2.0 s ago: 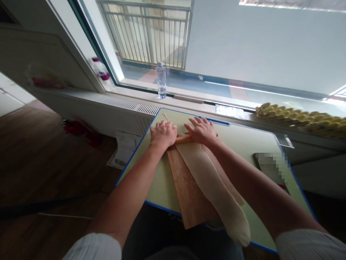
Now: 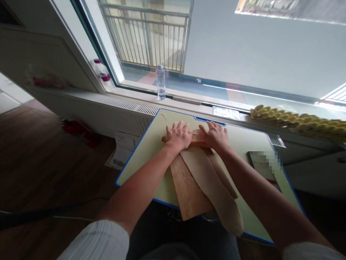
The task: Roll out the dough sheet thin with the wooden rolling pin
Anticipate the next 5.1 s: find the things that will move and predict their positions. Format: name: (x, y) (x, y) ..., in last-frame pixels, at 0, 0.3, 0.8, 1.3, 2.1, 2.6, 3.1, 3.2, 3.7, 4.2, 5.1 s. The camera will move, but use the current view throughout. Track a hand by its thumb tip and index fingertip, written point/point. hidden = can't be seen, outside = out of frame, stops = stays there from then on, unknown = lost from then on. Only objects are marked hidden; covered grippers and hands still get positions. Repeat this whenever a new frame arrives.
wooden rolling pin: (194, 143) (193, 139) (194, 142) (196, 152) (191, 141) (190, 136) (190, 134) (190, 134) (192, 148) (193, 161) (182, 146)
left hand: (191, 130)/(188, 124) (191, 125)/(188, 121) (190, 130)/(189, 125) (194, 151)/(189, 139) (184, 133)/(182, 129) (183, 124)/(183, 124) (185, 119)/(183, 121) (186, 118)/(184, 121) (183, 138)/(179, 141) (189, 164)/(185, 154) (168, 132)/(167, 132)
right hand: (201, 125)/(206, 122) (203, 117)/(206, 119) (203, 123)/(206, 125) (203, 144)/(204, 139) (197, 137)/(201, 132) (198, 128)/(200, 125) (196, 125)/(201, 123) (196, 126)/(202, 124) (203, 143)/(199, 142) (199, 146)/(200, 136) (183, 127)/(188, 121)

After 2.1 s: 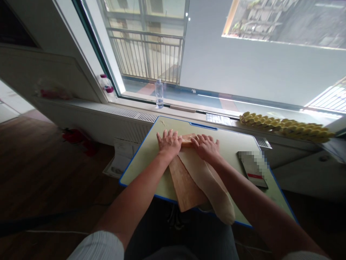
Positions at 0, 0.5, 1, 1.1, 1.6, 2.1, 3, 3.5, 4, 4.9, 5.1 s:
wooden rolling pin: (187, 144) (186, 139) (186, 138) (186, 137) (188, 150) (189, 161) (179, 149) (180, 145) (177, 140) (194, 167) (196, 165)
left hand: (181, 137)/(179, 133) (180, 129)/(179, 129) (181, 125)/(180, 126) (182, 124)/(181, 126) (180, 140)/(176, 143) (185, 162)/(182, 155) (166, 136)/(165, 136) (171, 138)/(171, 134) (167, 130)/(166, 130) (190, 171)/(187, 163) (191, 162)/(188, 152)
right hand: (192, 139)/(196, 136) (193, 132)/(195, 130) (191, 130)/(195, 128) (191, 130)/(196, 128) (197, 144)/(195, 144) (194, 147)/(195, 139) (180, 131)/(184, 126) (179, 126)/(184, 125) (176, 120)/(180, 122) (205, 158)/(205, 154) (205, 155)/(208, 148)

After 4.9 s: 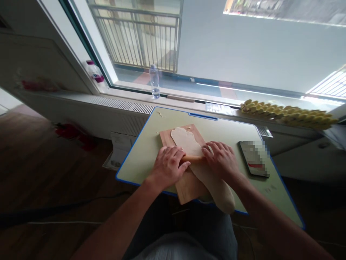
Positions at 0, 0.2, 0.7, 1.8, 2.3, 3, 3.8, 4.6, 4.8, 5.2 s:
wooden rolling pin: (193, 159) (195, 157) (194, 150) (192, 139) (196, 147) (196, 149) (192, 139) (192, 132) (193, 132) (193, 153)
left hand: (189, 163)/(186, 155) (191, 154)/(186, 143) (188, 137)/(186, 131) (185, 115)/(183, 117) (188, 134)/(185, 131) (189, 150)/(188, 144) (188, 127)/(186, 125) (190, 116)/(187, 118) (193, 132)/(190, 128) (188, 159)/(184, 155)
right hand: (204, 149)/(205, 145) (205, 146)/(208, 139) (203, 135)/(205, 131) (205, 119)/(207, 122) (206, 129)/(207, 130) (203, 144)/(206, 140) (199, 130)/(201, 130) (199, 119)/(202, 120) (201, 121)/(202, 122) (204, 141)/(203, 139)

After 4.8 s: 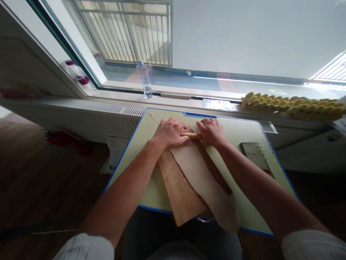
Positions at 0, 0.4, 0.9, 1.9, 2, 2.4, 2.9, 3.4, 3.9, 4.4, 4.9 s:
wooden rolling pin: (190, 135) (191, 161) (187, 167) (179, 156) (178, 156) (173, 152) (179, 155) (179, 149) (174, 143) (170, 137) (170, 136)
left hand: (189, 136)/(186, 131) (185, 170)/(180, 165) (183, 172)/(177, 155) (169, 149)/(166, 142) (167, 147)/(165, 141) (161, 139)/(158, 136) (172, 155)/(170, 148) (171, 150)/(169, 140) (164, 135)/(162, 130) (158, 126)/(158, 127) (159, 125)/(158, 126)
right hand: (198, 122)/(200, 123) (202, 147)/(201, 143) (194, 149)/(192, 138) (180, 136)/(183, 126) (179, 134)/(182, 125) (178, 124)/(183, 120) (183, 141)/(185, 133) (183, 136)/(184, 129) (174, 124)/(178, 119) (168, 114)/(175, 113) (168, 112)/(175, 112)

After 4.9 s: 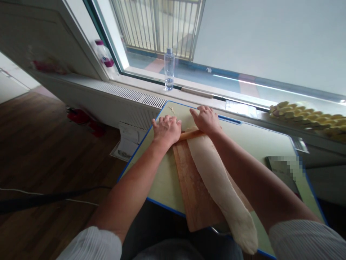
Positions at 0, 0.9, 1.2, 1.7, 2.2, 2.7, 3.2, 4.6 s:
wooden rolling pin: (188, 134) (197, 164) (198, 160) (199, 142) (199, 137) (198, 152) (197, 163) (198, 132)
left hand: (180, 121)/(177, 121) (196, 183)/(195, 160) (198, 173)/(194, 153) (200, 132)/(197, 124) (199, 124)/(195, 118) (200, 157)/(196, 141) (200, 182)/(196, 159) (200, 119)/(195, 117)
right hand: (192, 108)/(197, 109) (213, 173)/(219, 155) (211, 169)/(221, 152) (210, 132)/(214, 126) (209, 123)/(215, 118) (213, 154)/(219, 142) (213, 174)/(222, 157) unknown

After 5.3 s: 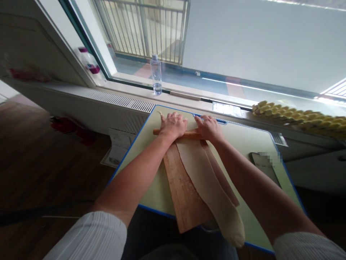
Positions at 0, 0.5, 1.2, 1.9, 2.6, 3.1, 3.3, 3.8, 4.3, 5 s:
wooden rolling pin: (187, 134) (187, 142) (185, 164) (188, 146) (187, 139) (187, 145) (187, 152) (194, 170) (192, 165) (190, 151)
left hand: (187, 119)/(183, 119) (187, 132)/(184, 124) (182, 179)/(181, 159) (188, 141)/(185, 132) (189, 128)/(186, 122) (190, 142)/(188, 136) (189, 158)/(189, 150) (201, 180)/(200, 176) (200, 168)/(194, 151) (189, 137)/(184, 128)
right hand: (195, 124)/(196, 116) (197, 132)/(201, 127) (197, 179)/(207, 161) (197, 141)/(202, 134) (196, 128)/(200, 125) (199, 138)/(200, 132) (201, 146)/(202, 137) (206, 144)/(204, 139) (206, 145)/(207, 136) (199, 126)/(202, 123)

